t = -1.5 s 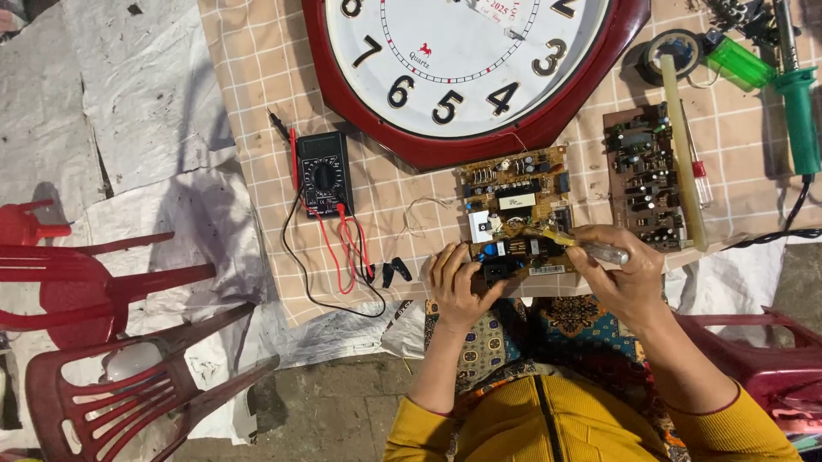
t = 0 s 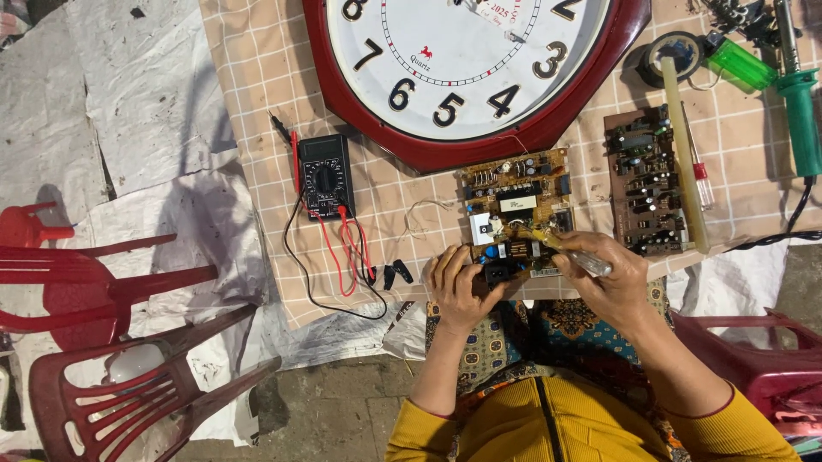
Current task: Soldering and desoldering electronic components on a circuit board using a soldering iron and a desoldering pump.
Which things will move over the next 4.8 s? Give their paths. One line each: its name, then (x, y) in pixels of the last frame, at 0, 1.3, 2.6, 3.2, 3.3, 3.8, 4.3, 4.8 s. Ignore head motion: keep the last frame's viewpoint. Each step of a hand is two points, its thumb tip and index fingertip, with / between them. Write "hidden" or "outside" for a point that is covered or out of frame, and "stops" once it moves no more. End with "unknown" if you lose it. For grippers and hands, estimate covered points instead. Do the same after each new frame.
yellow screwdriver with clear handle: (565, 249) (564, 224) (587, 214) (604, 216) (603, 214) (596, 219) (605, 231) (534, 267)
left hand: (508, 284)/(480, 268) (509, 282)/(480, 267) (510, 283)/(480, 267) (511, 282)/(481, 268) (510, 282)/(480, 268) (509, 285)/(481, 269) (516, 306)/(480, 266) (508, 287)/(507, 279)
right hand: (558, 251)/(565, 242) (544, 222)/(551, 208) (568, 214)/(577, 207) (588, 208)/(596, 204) (583, 208)/(592, 203) (574, 215)/(584, 210) (593, 225)/(600, 218) (530, 263)/(544, 245)

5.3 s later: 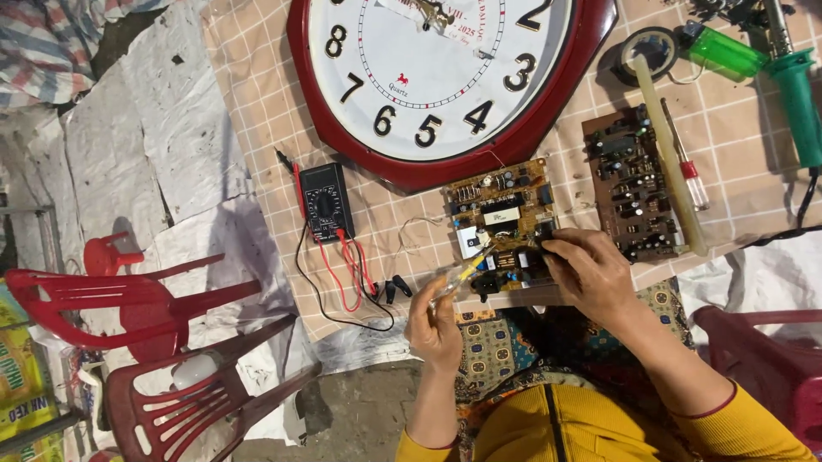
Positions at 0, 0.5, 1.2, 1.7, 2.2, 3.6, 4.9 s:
left hand: (442, 298)/(435, 284) (463, 285)/(445, 273) (457, 284)/(446, 272) (462, 285)/(452, 275) (466, 285)/(453, 275) (469, 286)/(458, 271) (452, 290)/(447, 278)

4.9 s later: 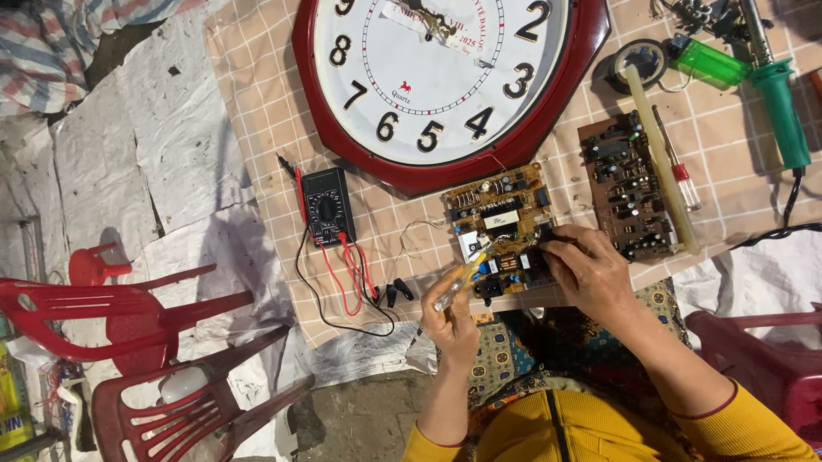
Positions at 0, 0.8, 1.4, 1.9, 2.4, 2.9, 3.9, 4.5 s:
yellow screwdriver with clear handle: (464, 277) (495, 294) (579, 272) (587, 283) (572, 307) (561, 313) (563, 317) (596, 304)
left hand: (458, 291)/(452, 279) (505, 308)/(494, 296) (528, 297)/(505, 274) (513, 288)/(503, 269) (516, 282)/(507, 266) stops
right hand: (549, 249)/(544, 248) (548, 256)/(544, 250) (567, 270)/(576, 267) (581, 282)/(585, 273) (561, 304)/(563, 298) (555, 305)/(549, 307) (556, 312)/(550, 310) (581, 300)/(582, 298)

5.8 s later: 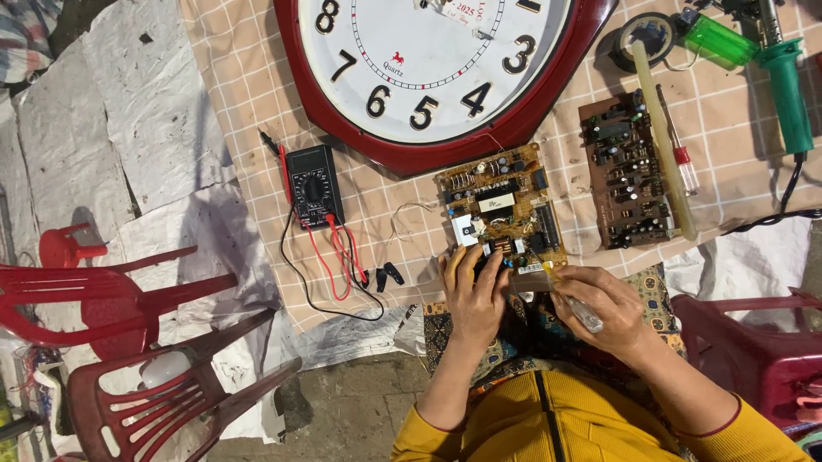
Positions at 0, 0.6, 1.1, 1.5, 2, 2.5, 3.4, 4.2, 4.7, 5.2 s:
yellow screwdriver with clear handle: (566, 294) (565, 289) (544, 267) (533, 266) (533, 261) (533, 261) (719, 121) (719, 107) stops
long hot glue stick: (664, 140) (664, 140) (664, 140) (664, 140) (664, 140) (664, 140) (664, 140) (664, 140) (664, 146) (692, 131)
left hand: (508, 267)/(500, 251) (506, 268)/(500, 253) (504, 271)/(492, 268) (503, 271)/(492, 269) (506, 269)/(496, 257) stops
right hand: (557, 289)/(553, 287) (556, 286)/(554, 284) (536, 270)/(537, 260) (525, 267)/(524, 259) (524, 259)/(525, 251) (526, 260)/(527, 252) (709, 173)/(706, 149) (682, 175)/(692, 147) (659, 150)/(687, 156) (699, 130)/(708, 130)

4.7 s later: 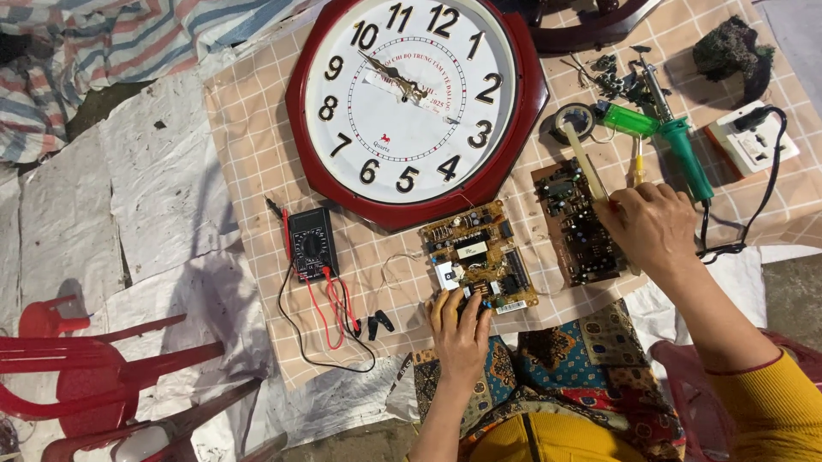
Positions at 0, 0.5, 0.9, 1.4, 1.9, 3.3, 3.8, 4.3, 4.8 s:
long hot glue stick: (600, 196) (618, 184) (635, 175) stops
left hand: (488, 309)/(479, 295) (489, 309)/(478, 294) (488, 308)/(477, 293) (487, 309)/(477, 294) (481, 316)/(463, 297) (387, 270)/(378, 264) (388, 274)/(385, 278) (385, 279)/(385, 286) (391, 273)/(390, 278)
right hand: (595, 199)/(617, 203) (621, 182)/(629, 182) (628, 174)/(647, 176) (635, 176)/(653, 181) (577, 227)/(579, 233) (493, 286)/(486, 285) (492, 282)/(491, 277) (491, 282)/(490, 278) (493, 290)/(488, 283)

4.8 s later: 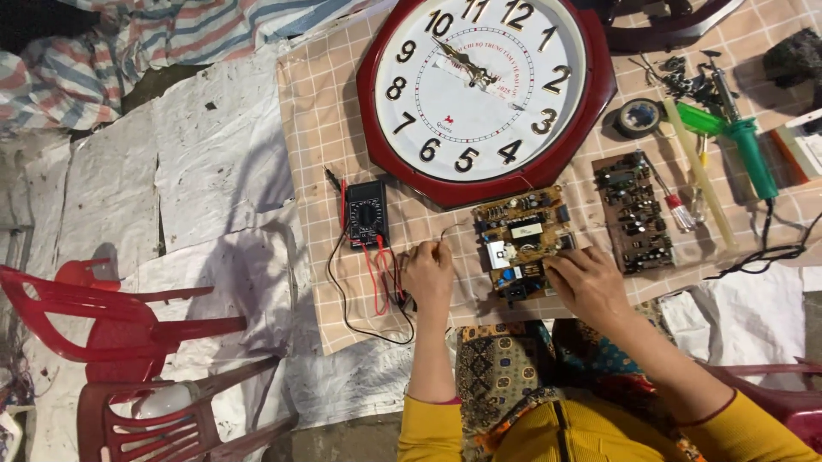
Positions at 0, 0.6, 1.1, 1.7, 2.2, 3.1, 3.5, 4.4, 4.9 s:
left hand: (441, 249)/(440, 254) (513, 278)/(503, 270) (512, 271)/(506, 269) (509, 277)/(504, 270) (530, 290)/(505, 267) (533, 295)/(507, 267) (532, 287)/(504, 261) (531, 287)/(505, 263) (534, 290)/(512, 268)
right hand: (546, 270)/(543, 262) (577, 246)/(573, 240) (559, 202)/(559, 201) (560, 203)/(561, 195) (558, 209)/(560, 195) (555, 209)/(561, 191) (516, 189)/(523, 185) (627, 198)/(627, 196) (570, 193)/(571, 186)

